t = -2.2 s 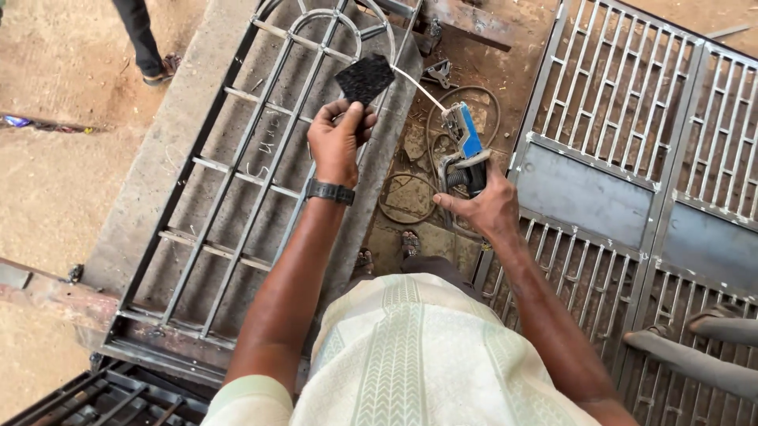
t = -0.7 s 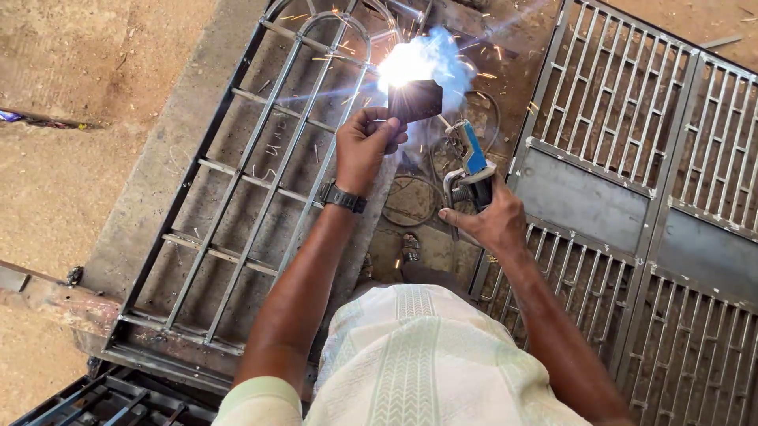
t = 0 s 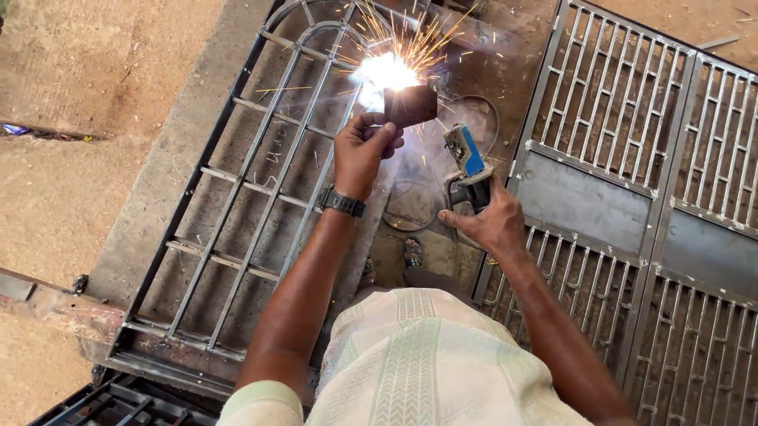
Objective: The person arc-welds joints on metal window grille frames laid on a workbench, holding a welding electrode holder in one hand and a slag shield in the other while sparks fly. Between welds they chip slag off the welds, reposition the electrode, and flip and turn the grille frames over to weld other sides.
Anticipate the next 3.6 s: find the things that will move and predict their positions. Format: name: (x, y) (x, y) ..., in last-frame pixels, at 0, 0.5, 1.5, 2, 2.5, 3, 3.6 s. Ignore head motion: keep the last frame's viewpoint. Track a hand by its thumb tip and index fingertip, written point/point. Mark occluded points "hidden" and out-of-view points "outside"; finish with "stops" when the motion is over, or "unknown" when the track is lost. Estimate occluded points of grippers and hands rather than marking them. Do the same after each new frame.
dark welding glass shield: (411, 105) (410, 106) (408, 105) (410, 107) (411, 105) (337, 88) (414, 106)
left hand: (390, 126)/(386, 120) (389, 127)/(385, 120) (388, 125)/(385, 120) (389, 125)/(386, 121) (390, 124)/(387, 120) (340, 111)/(330, 112) (389, 126)/(390, 117)

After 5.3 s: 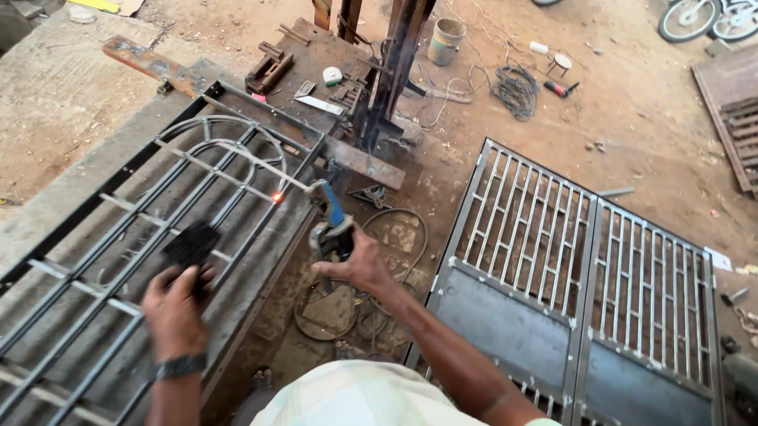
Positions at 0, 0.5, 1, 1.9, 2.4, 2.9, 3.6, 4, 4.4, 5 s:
dark welding glass shield: (192, 246) (149, 332) outside (78, 378) (94, 224) (98, 228) (97, 232) (99, 232) (103, 233) (43, 357)
blue and black electrode holder with rod: (334, 221) (259, 231) (105, 133) (169, 205) (171, 201) (173, 198) (171, 203) (172, 202) (176, 203) (203, 154)
right hand: (316, 270)/(335, 226) (276, 295)/(268, 223) (120, 187)/(74, 125) (218, 214)/(148, 182) (218, 214)/(150, 179) (219, 212)/(152, 175) (221, 216)/(155, 180) (223, 216)/(156, 179) (223, 217)/(158, 183) (245, 177)/(191, 139)

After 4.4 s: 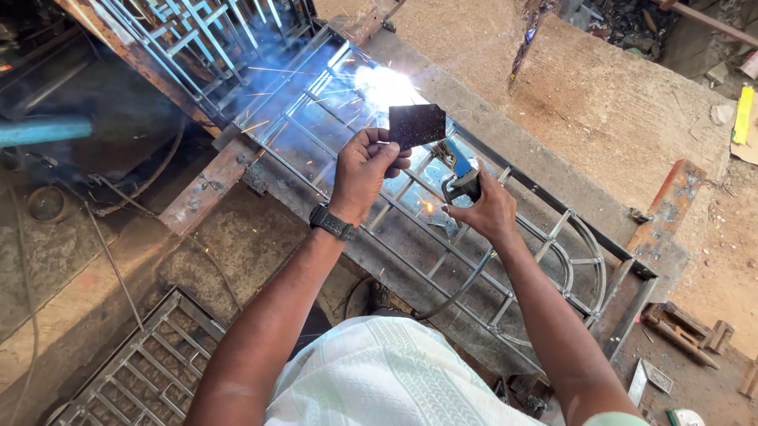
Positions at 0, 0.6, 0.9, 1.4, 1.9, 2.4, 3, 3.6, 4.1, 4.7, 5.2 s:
dark welding glass shield: (417, 125) (330, 94) (341, 95) (445, 126) (457, 143) (456, 143) (455, 143) (458, 145) (422, 118) (466, 123) (513, 181)
blue and black electrode holder with rod: (459, 173) (508, 198) (506, 211) (497, 211) (495, 213) (493, 216) (488, 219) (489, 221) (551, 243) (537, 259) (541, 261)
left hand: (393, 144)/(392, 138) (337, 117)/(327, 116) (346, 120)/(336, 117) (417, 144)/(416, 135) (432, 159)/(432, 152) (431, 159)/(431, 152) (431, 158)/(431, 152) (433, 160)/(432, 151) (412, 140)/(406, 136) (448, 143)/(443, 136) (484, 187)/(485, 179)
right hand: (443, 212)/(480, 159) (483, 234)/(525, 188) (483, 245)/(526, 198) (474, 248)/(515, 199) (472, 249)/(514, 201) (470, 250)/(515, 202) (467, 252)/(510, 204) (468, 253)/(510, 205) (509, 268)/(550, 248) (501, 285)/(537, 270) (503, 287)/(538, 268)

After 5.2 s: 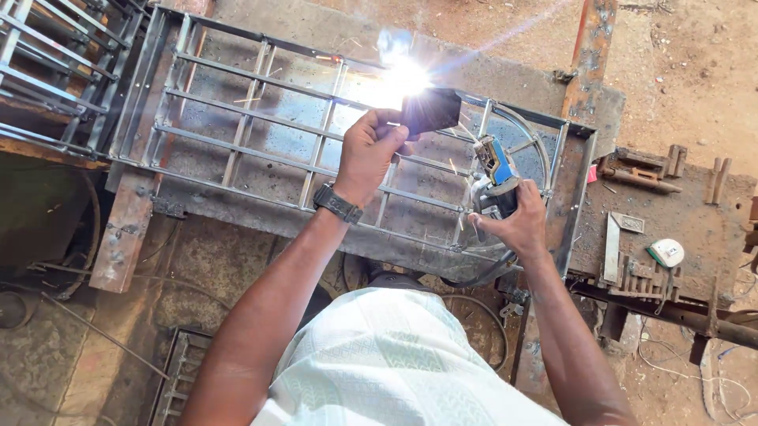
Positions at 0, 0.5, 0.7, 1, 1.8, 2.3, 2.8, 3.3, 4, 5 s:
dark welding glass shield: (431, 110) (429, 110) (430, 109) (429, 110) (420, 116) (347, 128) (323, 153) (375, 186) (384, 210) (378, 214)
blue and black electrode holder with rod: (499, 176) (492, 181) (490, 182) (489, 183) (483, 185) (549, 169) (577, 153) (552, 165) (550, 180) (558, 170)
left hand: (404, 129)/(404, 119) (404, 127)/(403, 119) (404, 128)/(403, 120) (405, 129)/(404, 121) (397, 135)/(395, 126) (333, 150)/(329, 144) (310, 175)/(306, 169) (351, 204)/(350, 197) (363, 228)/(363, 221) (359, 233)/(357, 225)
right hand: (470, 217)/(500, 184) (465, 219)/(501, 178) (465, 221)/(505, 170) (464, 221)/(502, 177) (463, 223)/(499, 173) (547, 178)/(541, 161) (581, 166)/(579, 162) (555, 174)/(550, 167) (554, 190)/(555, 181) (561, 185)/(566, 175)

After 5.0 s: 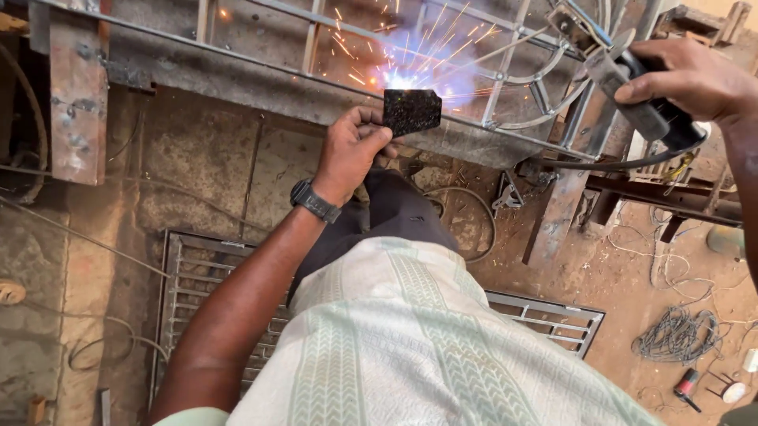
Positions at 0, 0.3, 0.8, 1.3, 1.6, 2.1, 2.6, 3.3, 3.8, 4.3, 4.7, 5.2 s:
dark welding glass shield: (412, 111) (409, 115) (422, 127) (445, 154) (366, 157) (322, 191) (374, 104) (441, 75) (437, 76) (393, 122) (366, 154) (474, 70)
blue and black electrode holder with rod: (624, 80) (629, 85) (608, 73) (597, 78) (660, 32) (510, 1) (521, 23) (516, 31) (521, 36) (546, 13) (527, 40) (521, 57)
left hand: (386, 133)/(385, 123) (385, 136)/(383, 129) (405, 154)/(400, 146) (430, 186)/(423, 181) (367, 186)/(358, 182) (343, 211)/(333, 214) (389, 151)/(376, 152) (441, 119)/(428, 113) (438, 121)/(423, 116) (408, 157)/(395, 156) (388, 181)/(376, 185) (471, 124)/(457, 117)
right hand: (627, 98)/(628, 89) (632, 95)/(627, 78) (606, 60)/(592, 69) (599, 64)/(576, 73) (686, 2)/(613, 17) outside (514, 49)/(501, 23) (510, 61)/(495, 29) (515, 71)/(500, 37) (538, 52)/(525, 13) (523, 87)/(514, 29) (523, 107)/(506, 44)

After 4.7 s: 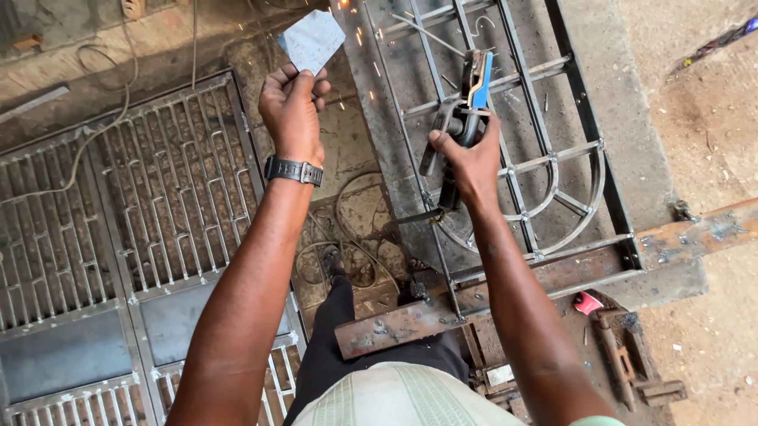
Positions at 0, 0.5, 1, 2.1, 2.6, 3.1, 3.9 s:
dark welding glass shield: (313, 40) (401, 59) (398, 66) (392, 71) (392, 72) (394, 70) (271, 4)
blue and black electrode holder with rod: (468, 118) (457, 125) (456, 129) (451, 132) (452, 138) (455, 139) (470, 37)
left hand: (307, 72)/(300, 67) (370, 84)/(369, 74) (371, 91)/(370, 82) (367, 92)/(366, 86) (369, 94)/(366, 87) (368, 92)/(367, 84) (279, 41)/(275, 37)
right hand: (435, 135)/(472, 111) (423, 146)/(463, 117) (425, 148)/(460, 123) (420, 151)/(458, 124) (420, 156)/(456, 132) (424, 155)/(460, 134) (447, 40)/(465, 35)

